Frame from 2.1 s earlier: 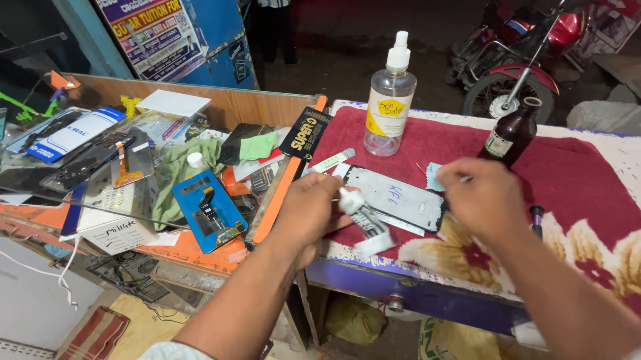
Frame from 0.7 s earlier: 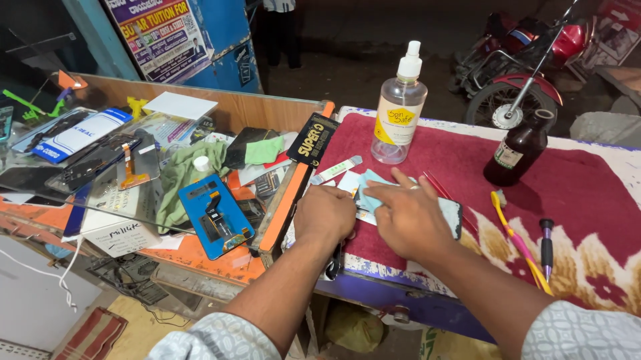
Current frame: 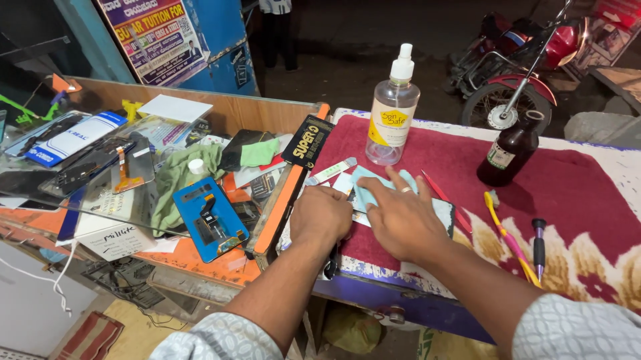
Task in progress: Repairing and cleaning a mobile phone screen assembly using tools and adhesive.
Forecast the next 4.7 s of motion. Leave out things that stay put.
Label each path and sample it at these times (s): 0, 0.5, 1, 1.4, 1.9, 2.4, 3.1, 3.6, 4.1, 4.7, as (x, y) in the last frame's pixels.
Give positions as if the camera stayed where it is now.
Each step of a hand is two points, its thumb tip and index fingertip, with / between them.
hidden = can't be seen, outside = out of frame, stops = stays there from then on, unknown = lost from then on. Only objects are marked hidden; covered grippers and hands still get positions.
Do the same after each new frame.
black and white glue tube: (330, 264) (332, 264) (333, 263) (331, 264) (332, 264) (331, 267) (328, 267) (383, 229) (413, 231) (435, 242)
light blue cleaning cloth: (375, 187) (367, 217) (376, 197) (378, 204) (385, 218) (412, 208) (489, 186) (480, 200) stops
left hand: (343, 206)/(349, 205) (345, 205)/(350, 205) (345, 203)/(350, 203) (349, 201)/(350, 205) (345, 205)/(350, 207) (345, 204)/(348, 203) (343, 203)/(352, 209) (362, 174)/(371, 184) (382, 181)/(389, 185) (367, 182)/(361, 190)
right hand: (376, 206)/(371, 183) (381, 218)/(371, 199) (371, 212)/(375, 188) (372, 231)/(381, 198) (384, 236)/(381, 218) (381, 234)/(411, 196) (479, 165)/(489, 160) (387, 219)/(373, 207) (422, 218)/(394, 209) (436, 224)/(421, 231)

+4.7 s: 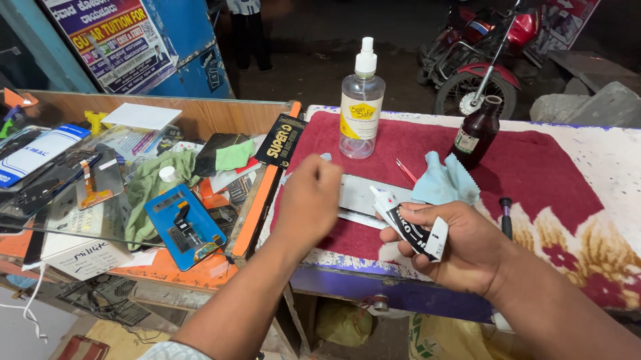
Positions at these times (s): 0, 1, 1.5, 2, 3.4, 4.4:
black and white glue tube: (409, 226) (401, 223) (357, 194) (372, 184) (374, 184) (412, 200)
left hand: (339, 173)/(335, 182) (319, 174)/(328, 194) (343, 178)/(347, 175) (371, 208)/(371, 209) (366, 199)/(367, 192) (356, 225)/(338, 164)
right hand: (408, 209)/(395, 217) (400, 208)/(390, 214) (374, 225)/(369, 209) (393, 213)/(384, 206) (384, 195)/(375, 189) (417, 203)/(417, 196)

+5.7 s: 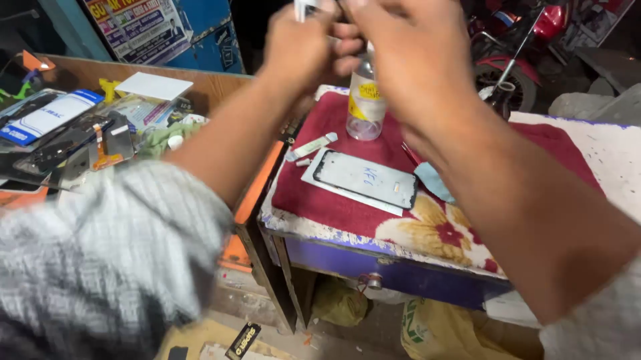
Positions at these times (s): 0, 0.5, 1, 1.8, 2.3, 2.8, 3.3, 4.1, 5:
black and white glue tube: (312, 8) hidden hidden (422, 4) (412, 34) (389, 76) (358, 133) (435, 177) (426, 178)
phone frame with marked silver plate: (366, 179) (366, 179) (366, 179) (366, 179) (366, 179) (366, 179) (368, 175) (371, 172) (378, 175)
right hand: (351, 0)/(344, 24) (193, 37)/(204, 68) (247, 77)/(253, 92) (399, 17)/(399, 15) (420, 37)/(425, 35) unknown

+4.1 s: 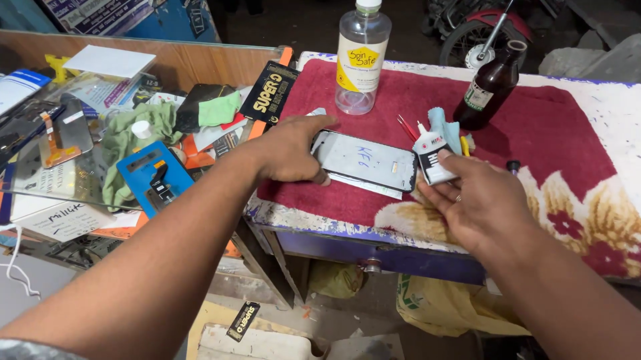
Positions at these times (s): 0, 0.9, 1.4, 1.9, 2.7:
black and white glue tube: (434, 158) (423, 160) (381, 141) (399, 133) (379, 148)
phone frame with marked silver plate: (364, 161) (374, 170) (393, 185) stops
left hand: (323, 184)/(333, 118) (357, 187)/(343, 125) (379, 136)/(363, 120) (388, 162)/(384, 149) (367, 167)/(357, 153)
right hand: (443, 156)/(440, 157) (430, 157)/(428, 158) (398, 160)/(393, 153) (403, 167)/(396, 160) (387, 181)/(382, 171)

